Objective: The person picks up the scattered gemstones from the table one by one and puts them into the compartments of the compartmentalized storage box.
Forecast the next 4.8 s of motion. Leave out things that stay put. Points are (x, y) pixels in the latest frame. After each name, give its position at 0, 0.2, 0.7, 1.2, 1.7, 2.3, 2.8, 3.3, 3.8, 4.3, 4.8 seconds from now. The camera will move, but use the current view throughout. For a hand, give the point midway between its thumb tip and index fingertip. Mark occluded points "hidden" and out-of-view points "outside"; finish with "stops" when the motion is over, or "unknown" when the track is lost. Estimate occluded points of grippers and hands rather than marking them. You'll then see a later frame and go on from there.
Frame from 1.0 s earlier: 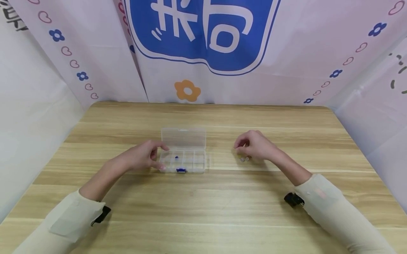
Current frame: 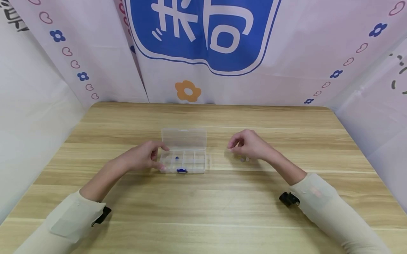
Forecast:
pale translucent gemstone: (228, 150) (227, 151) (222, 151) (217, 152) (211, 153) (204, 154) (198, 155) (190, 157) (183, 159) (176, 160) (173, 167)
right hand: (224, 150) (222, 150) (217, 151) (212, 151) (206, 152) (199, 154) (194, 156) (185, 157) (178, 159) (172, 160) (184, 155)

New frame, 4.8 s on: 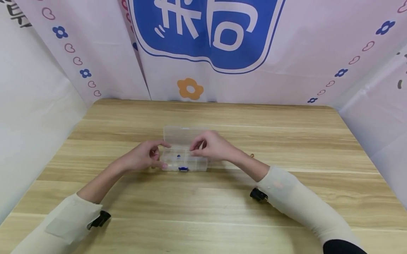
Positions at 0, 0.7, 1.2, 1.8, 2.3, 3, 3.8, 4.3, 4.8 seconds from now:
amber gemstone: (252, 155) (252, 155) (252, 155) (252, 155) (251, 154) (243, 148) (234, 145) (226, 148) (220, 149)
right hand: (186, 154) (219, 145) (236, 147) (245, 154) (246, 155) (239, 148) (229, 147) (221, 149) (214, 150)

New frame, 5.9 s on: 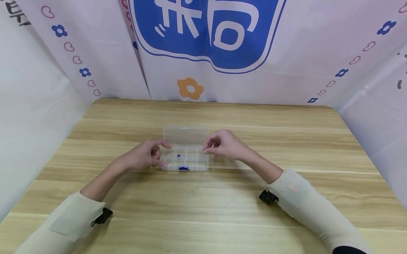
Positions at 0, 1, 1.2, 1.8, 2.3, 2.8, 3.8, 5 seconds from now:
amber gemstone: (204, 151) (193, 152) (192, 152) (190, 152) (192, 154) stops
right hand: (199, 152) (188, 152) (188, 153) (185, 153) (190, 151) (208, 148) (234, 152) (239, 158)

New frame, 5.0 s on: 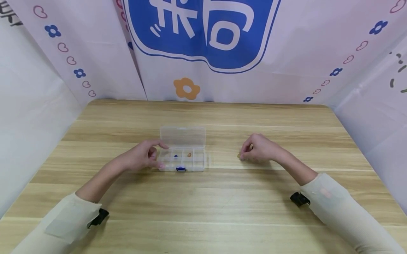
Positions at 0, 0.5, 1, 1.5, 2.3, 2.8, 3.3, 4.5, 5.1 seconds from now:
lavender gemstone: (242, 158) (241, 154) (240, 150) (236, 149) (230, 149) (221, 149) (212, 150) (196, 155) (189, 158)
right hand: (236, 158) (236, 155) (236, 152) (231, 149) (225, 149) (216, 149) (208, 151) (191, 155) (185, 159)

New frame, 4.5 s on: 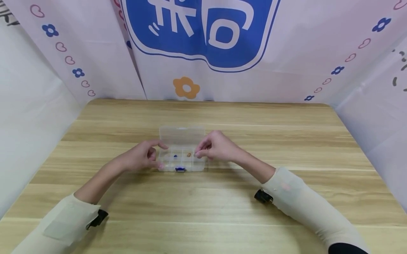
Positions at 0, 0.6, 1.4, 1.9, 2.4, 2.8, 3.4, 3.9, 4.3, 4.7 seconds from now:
lavender gemstone: (196, 155) (188, 158) (185, 165) stops
whitish pink gemstone: (247, 158) (247, 158) (247, 158) (247, 158) (247, 158) (247, 158) (246, 158) (244, 153) stops
right hand: (191, 156) (185, 159) (187, 157) (207, 150) (223, 151) (234, 154) (240, 158) (239, 153) stops

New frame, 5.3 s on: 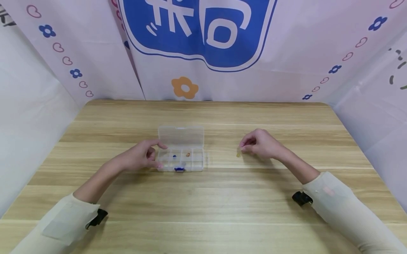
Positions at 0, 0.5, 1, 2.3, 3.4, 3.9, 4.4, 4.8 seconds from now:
whitish pink gemstone: (240, 149) (236, 148) (230, 148) (210, 148) (199, 148) (197, 150) (198, 154) (198, 154)
right hand: (236, 150) (231, 149) (225, 149) (205, 148) (194, 149) (193, 149) (200, 148) (211, 147)

